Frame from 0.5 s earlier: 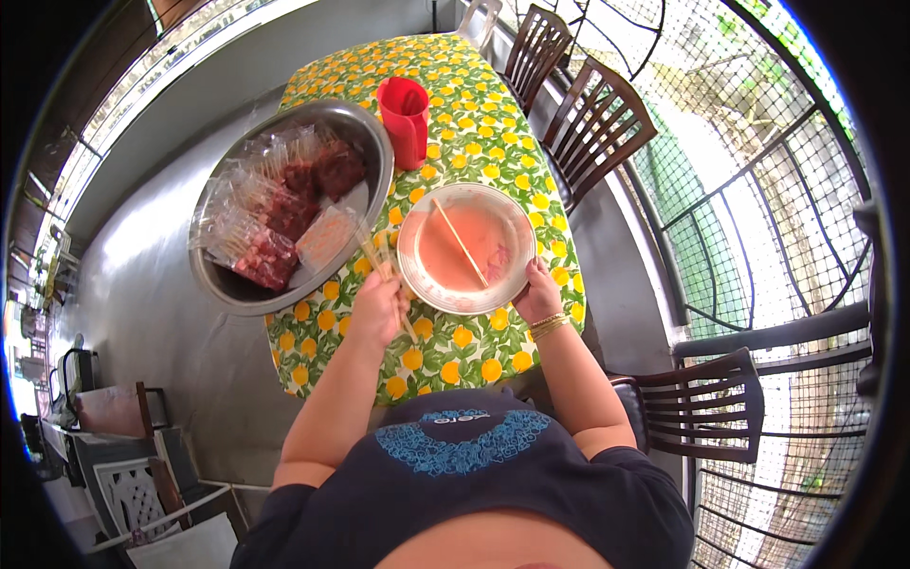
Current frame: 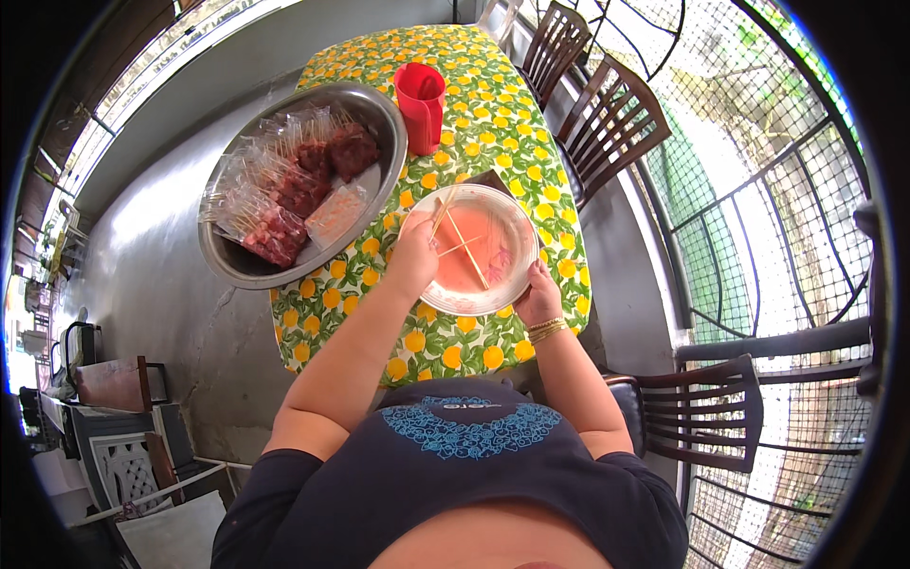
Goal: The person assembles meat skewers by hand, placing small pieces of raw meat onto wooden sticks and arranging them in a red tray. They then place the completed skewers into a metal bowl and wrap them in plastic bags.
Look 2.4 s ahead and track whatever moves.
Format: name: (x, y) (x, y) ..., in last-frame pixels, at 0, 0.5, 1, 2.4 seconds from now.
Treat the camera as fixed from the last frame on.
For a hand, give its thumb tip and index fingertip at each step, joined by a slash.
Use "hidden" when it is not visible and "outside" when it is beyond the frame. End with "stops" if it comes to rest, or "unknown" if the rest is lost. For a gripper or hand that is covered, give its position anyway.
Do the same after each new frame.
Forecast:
round white plate: (468, 249) (468, 251) (465, 250) (347, 342)
bunch of wooden skewers: (444, 230) (454, 237) (452, 247) (334, 346)
square red metal tray: (489, 181) (489, 181) (489, 181) (484, 238)
left hand: (437, 238)/(443, 233) (443, 253)/(445, 243) (439, 247)/(428, 227) (287, 383)/(311, 353)
right hand: (531, 258)/(522, 247) (532, 260)/(523, 249) (528, 263)/(517, 250) (512, 269)/(508, 266)

